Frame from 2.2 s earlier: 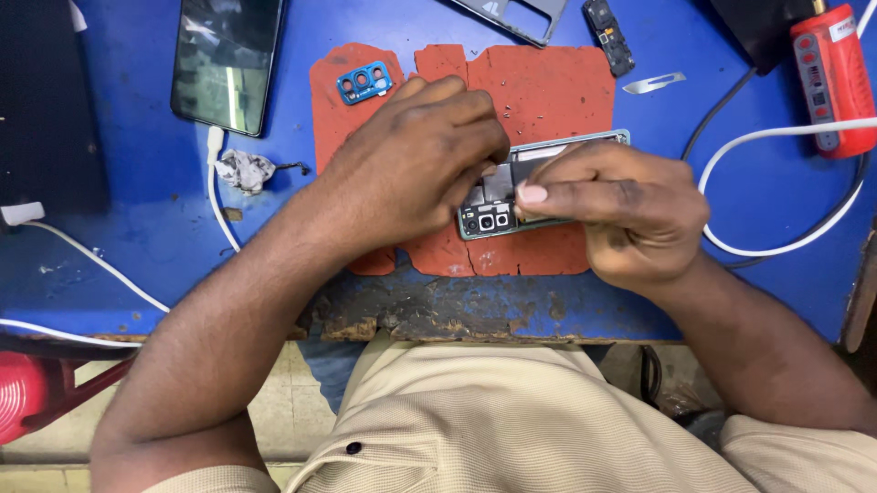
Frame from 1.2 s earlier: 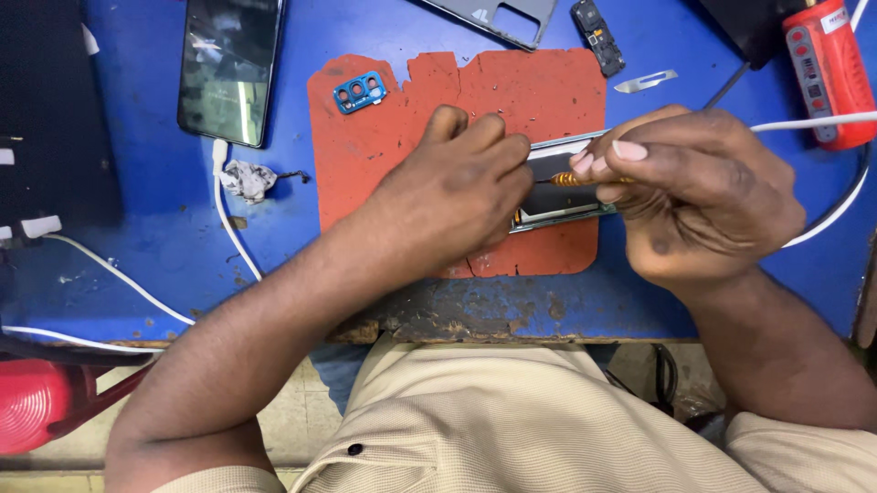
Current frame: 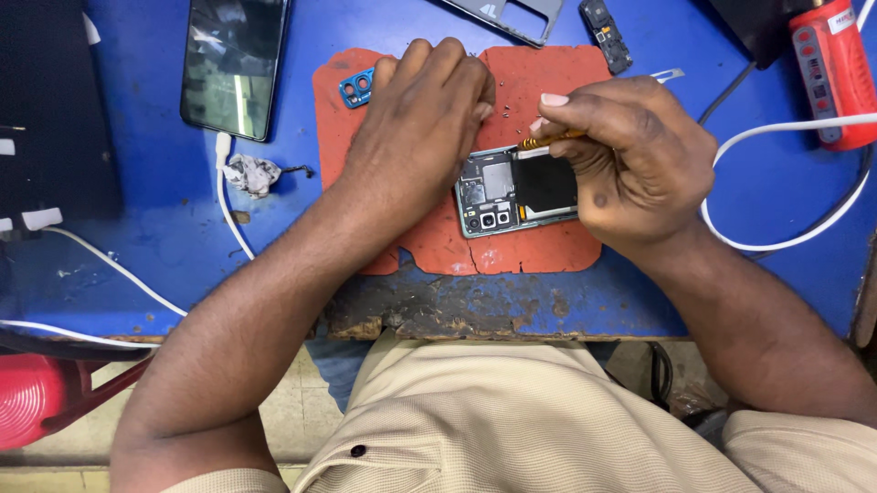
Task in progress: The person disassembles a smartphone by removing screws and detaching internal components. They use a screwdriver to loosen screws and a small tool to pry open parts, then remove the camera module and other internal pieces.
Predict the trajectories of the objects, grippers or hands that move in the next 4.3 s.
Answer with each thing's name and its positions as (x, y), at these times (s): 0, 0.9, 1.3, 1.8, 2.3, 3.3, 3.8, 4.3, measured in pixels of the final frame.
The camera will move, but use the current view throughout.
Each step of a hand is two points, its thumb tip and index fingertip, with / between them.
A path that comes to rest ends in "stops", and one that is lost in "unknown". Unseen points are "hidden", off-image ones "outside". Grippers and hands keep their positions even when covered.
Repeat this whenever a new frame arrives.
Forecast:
small orange-handled screwdriver: (545, 140) (542, 141) (539, 143) (512, 146) (496, 145) (519, 138) (518, 141) (555, 122)
left hand: (480, 104)/(482, 96) (467, 114)/(479, 104) (462, 111)/(476, 99) (468, 127)/(479, 104) (474, 143)/(478, 122) (479, 165)/(485, 133) (476, 164)/(484, 136) (507, 152)/(505, 131)
right hand: (539, 127)/(553, 102) (555, 118)/(544, 107) (558, 122)/(542, 110) (553, 132)/(503, 127) (529, 146)/(499, 131) (551, 128)/(513, 112) (534, 123)/(513, 102) (551, 109)/(578, 68)

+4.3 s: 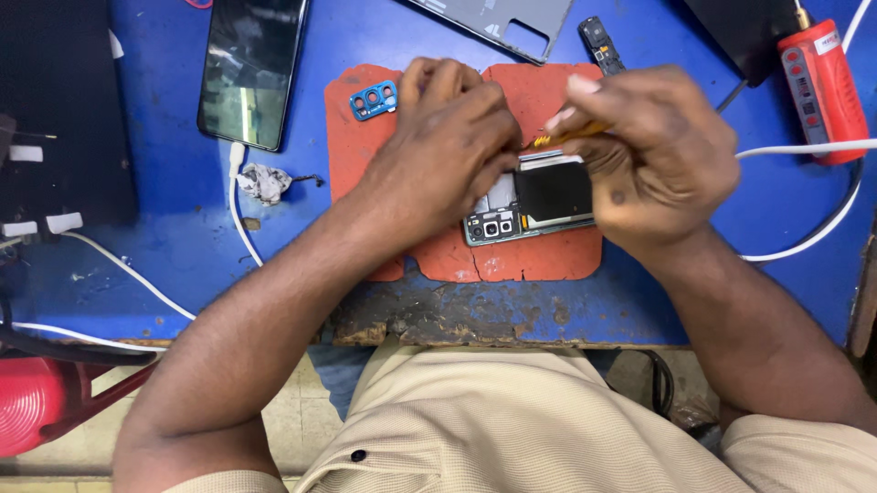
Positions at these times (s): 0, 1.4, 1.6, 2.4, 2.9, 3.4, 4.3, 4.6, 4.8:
small orange-handled screwdriver: (559, 136) hidden hidden hidden hidden hidden (477, 173) (512, 162) (536, 157)
left hand: (511, 164)/(509, 144) (444, 170)/(449, 157) (439, 158)/(453, 151) (440, 168)/(455, 162) (440, 170)/(459, 165) (438, 172)/(459, 162) (447, 186)/(463, 165) (472, 185)/(476, 165) (485, 146)/(477, 131)
right hand: (555, 123)/(581, 86) (471, 179)/(434, 178) (485, 170)/(431, 171) (494, 160)/(434, 162) (495, 163)/(439, 165) (482, 168)/(428, 164) (518, 160)/(470, 143) (528, 141)/(521, 110) (540, 142)/(541, 106)

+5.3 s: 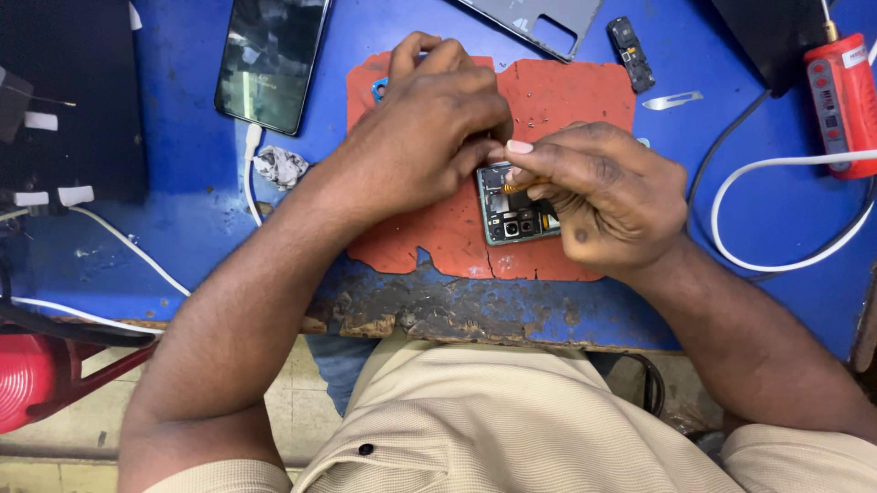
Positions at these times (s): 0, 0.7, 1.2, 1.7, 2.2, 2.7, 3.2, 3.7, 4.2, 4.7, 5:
small orange-handled screwdriver: (515, 186) (512, 189) (508, 190) (504, 191) (500, 192) (502, 193) (505, 194) (581, 147) (516, 227) (509, 234) (508, 236)
left hand: (491, 152)/(491, 142) (486, 173)/(497, 155) (484, 171)/(493, 160) (482, 172)/(486, 160) (473, 166)/(492, 153) (472, 172)/(486, 161) (475, 161)/(486, 154) (510, 160)/(508, 147) (500, 146)/(505, 134) (499, 181)/(514, 161) (497, 181)/(514, 161)
right hand: (556, 175)/(522, 147) (553, 178)/(518, 163) (504, 212)/(463, 215) (534, 190)/(485, 188) (546, 187)/(487, 181) (542, 181)/(488, 178) (544, 178)/(496, 173) (587, 127)/(601, 96) (527, 218)/(513, 205) (534, 214)/(508, 213) (533, 219)/(503, 220)

